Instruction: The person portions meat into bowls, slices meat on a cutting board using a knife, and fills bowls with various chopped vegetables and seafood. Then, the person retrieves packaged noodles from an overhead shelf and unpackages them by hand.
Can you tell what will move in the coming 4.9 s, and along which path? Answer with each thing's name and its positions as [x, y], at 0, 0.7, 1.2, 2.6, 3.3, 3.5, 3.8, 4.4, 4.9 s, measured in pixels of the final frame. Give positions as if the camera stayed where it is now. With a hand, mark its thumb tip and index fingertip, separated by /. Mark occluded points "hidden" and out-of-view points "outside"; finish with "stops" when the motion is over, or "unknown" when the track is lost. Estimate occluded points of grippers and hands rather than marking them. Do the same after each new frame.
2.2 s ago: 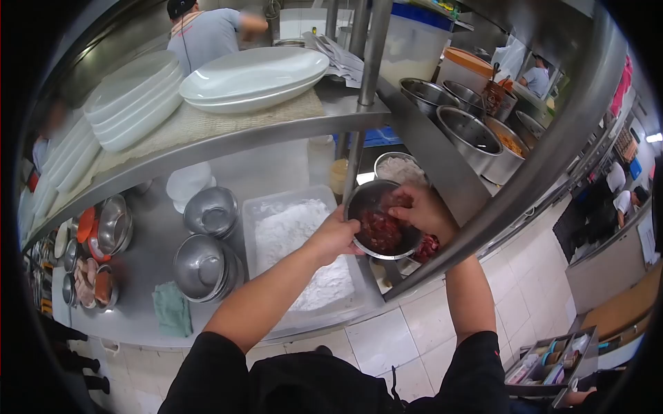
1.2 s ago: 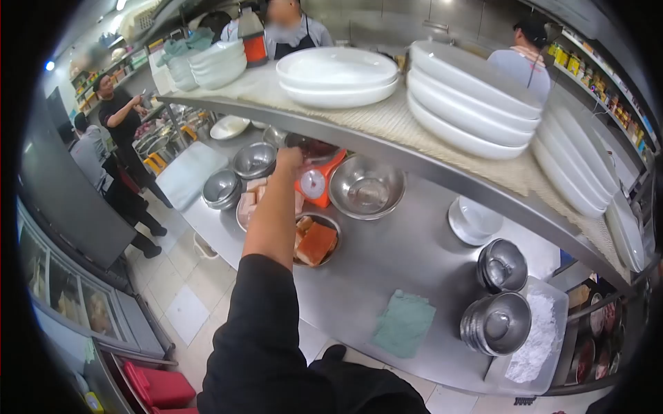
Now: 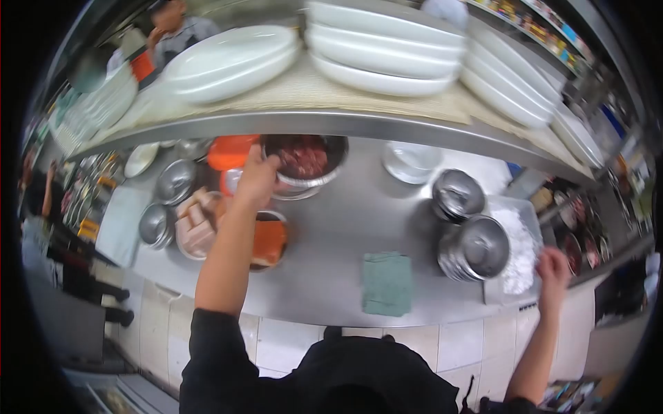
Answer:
steel bowl of raw red meat: [304, 158] [530, 250] [549, 260] [539, 247] [319, 327] [220, 344] [181, 352] [212, 345] [155, 362]
left hand: [280, 160]/[275, 139] [517, 253]/[512, 224] [540, 262]/[540, 240] [533, 255]/[523, 240] [306, 352]/[293, 317] [224, 363]/[211, 339] [189, 368]/[180, 353] [218, 365]/[207, 352] [168, 377]/[156, 362]
right hand: [543, 259]/[543, 254] [517, 249]/[523, 234] [550, 248]/[551, 243] [530, 268]/[533, 260] [327, 345]/[308, 322] [231, 349]/[228, 337] [200, 359]/[193, 347] [226, 357]/[217, 343] [176, 366]/[167, 359]

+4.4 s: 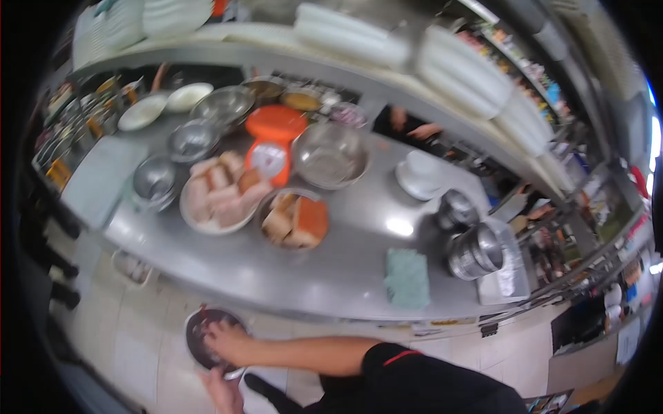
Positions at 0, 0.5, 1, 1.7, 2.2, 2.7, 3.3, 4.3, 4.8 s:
steel bowl of raw red meat: [218, 341] [141, 356] [70, 261] [34, 197] [51, 143] [52, 120] [64, 119] stops
small steel mixing bowl: [154, 179] [154, 179] [154, 179] [154, 179] [154, 179] [154, 179] [154, 179] [170, 178] [54, 138]
left hand: [221, 369]/[199, 352] [146, 383]/[127, 360] [63, 287]/[59, 269] unknown
right hand: [224, 359]/[212, 341] [156, 368]/[142, 357] [81, 284]/[72, 272] [30, 197]/[29, 195] [49, 128]/[52, 126] [82, 132]/[84, 133] [75, 148]/[75, 154] [175, 183]/[181, 192] [62, 124]/[64, 123]

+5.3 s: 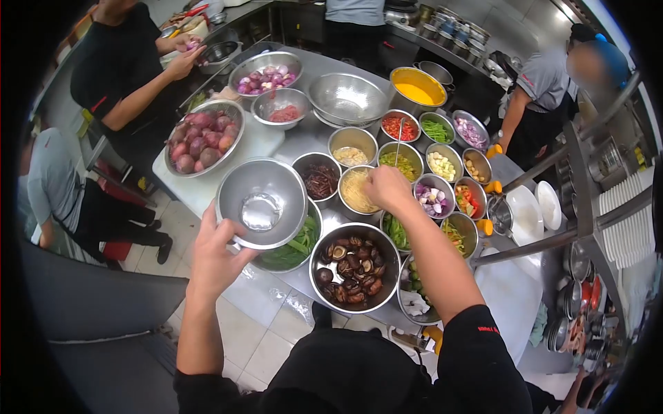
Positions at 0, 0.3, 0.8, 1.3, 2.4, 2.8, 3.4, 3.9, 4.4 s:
small steel mixing bowl: [261, 203] [342, 181] [367, 174] [403, 162] [391, 162] [457, 200] [512, 280] stops
pinch of ginger strips: hidden [358, 199] [391, 190] [424, 178] [419, 180] hidden hidden hidden hidden
left hand: [259, 246]/[243, 232] [325, 219]/[319, 199] [357, 208]/[354, 189] [400, 186]/[397, 168] [388, 193]/[383, 175] [455, 231]/[458, 216] [513, 329]/[515, 309] [550, 370]/[553, 356] unknown
right hand: [368, 185]/[373, 186] [387, 183]/[384, 174] [434, 170]/[433, 167] [450, 153]/[447, 151] [471, 168]/[472, 164] [505, 255]/[510, 230] [525, 390]/[525, 387] [529, 406]/[526, 408] [566, 391]/[564, 392]

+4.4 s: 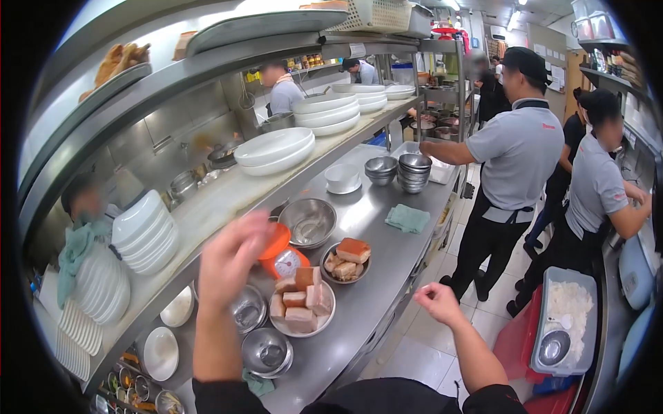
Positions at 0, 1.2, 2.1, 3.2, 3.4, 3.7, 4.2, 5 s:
block of pork belly with orange skin: [353, 250] [353, 250] [353, 250] [350, 249] [351, 245] [353, 235] [233, 404] outside
left hand: [259, 238]/[265, 223] [352, 52]/[345, 62] [373, 61]/[353, 73] [237, 374]/[233, 372] [242, 375]/[238, 376] [234, 410]/[229, 413] outside unknown
right hand: [416, 297]/[420, 298] [431, 237]/[433, 238] [425, 243]/[427, 244] [346, 241]/[347, 232] [345, 255]/[345, 246] [347, 239]/[346, 233] [233, 413]/[215, 396] [316, 301]/[312, 281]

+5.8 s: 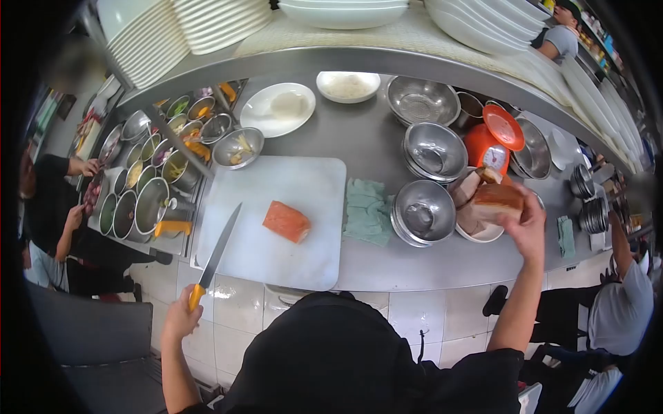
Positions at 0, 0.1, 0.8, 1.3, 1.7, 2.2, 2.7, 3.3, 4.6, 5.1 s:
block of pork belly with orange skin: [286, 221] [286, 221] [231, 218] [230, 225] [229, 225] [229, 225] [231, 225] [229, 228] stops
block of pork belly with darker orange skin: [498, 201] [470, 202] [263, 220] stops
long knife with yellow handle: [213, 261] [215, 261] [180, 260] [179, 245] [213, 231] [183, 243] [206, 251] [187, 258] [190, 255] [209, 258]
left hand: [197, 309]/[191, 288] [199, 304]/[193, 286] [176, 300]/[173, 297] [160, 271]/[157, 269] [198, 254]/[197, 252] [164, 267]/[160, 264] [190, 274]/[191, 273] [172, 279]/[169, 277] [176, 282]/[173, 281] [196, 286]/[195, 284]
right hand: [495, 218]/[509, 185] [468, 221]/[481, 186] [223, 234]/[227, 213] [223, 228]/[223, 214] [221, 231]/[223, 215] [226, 232]/[229, 218] [228, 234]/[231, 220] [233, 238]/[235, 224] [222, 234]/[225, 222] [223, 234]/[226, 223]

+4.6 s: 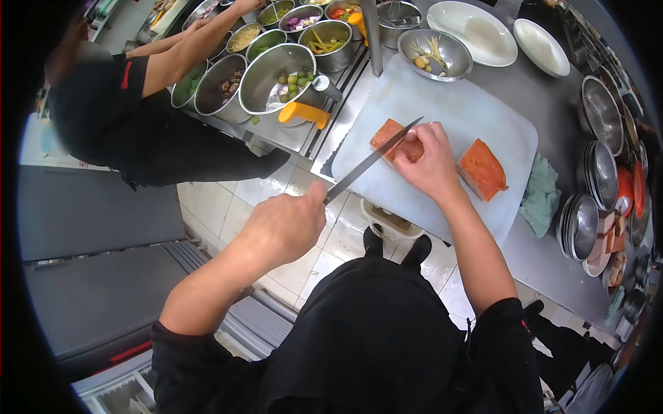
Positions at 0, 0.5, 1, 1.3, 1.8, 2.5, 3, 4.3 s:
block of pork belly with darker orange skin: [483, 170] [483, 170] [483, 170] [483, 170] [483, 170] [490, 164] [495, 174] [494, 171]
long knife with yellow handle: [357, 172] [369, 178] [350, 167] [356, 170] [377, 158] [451, 194] [472, 180] [485, 196]
left hand: [317, 207]/[309, 203] [335, 212]/[330, 207] [311, 203]/[302, 200] [327, 200]/[318, 196] [339, 206]/[329, 199] [431, 222]/[422, 209] [443, 213]/[432, 202] [451, 227]/[441, 218]
right hand: [401, 153]/[411, 138] [403, 153]/[412, 140] [394, 145]/[401, 131] [395, 146]/[402, 134] [465, 153]/[472, 137] [490, 173]/[496, 158] [496, 182]/[503, 166] [499, 191]/[507, 177]

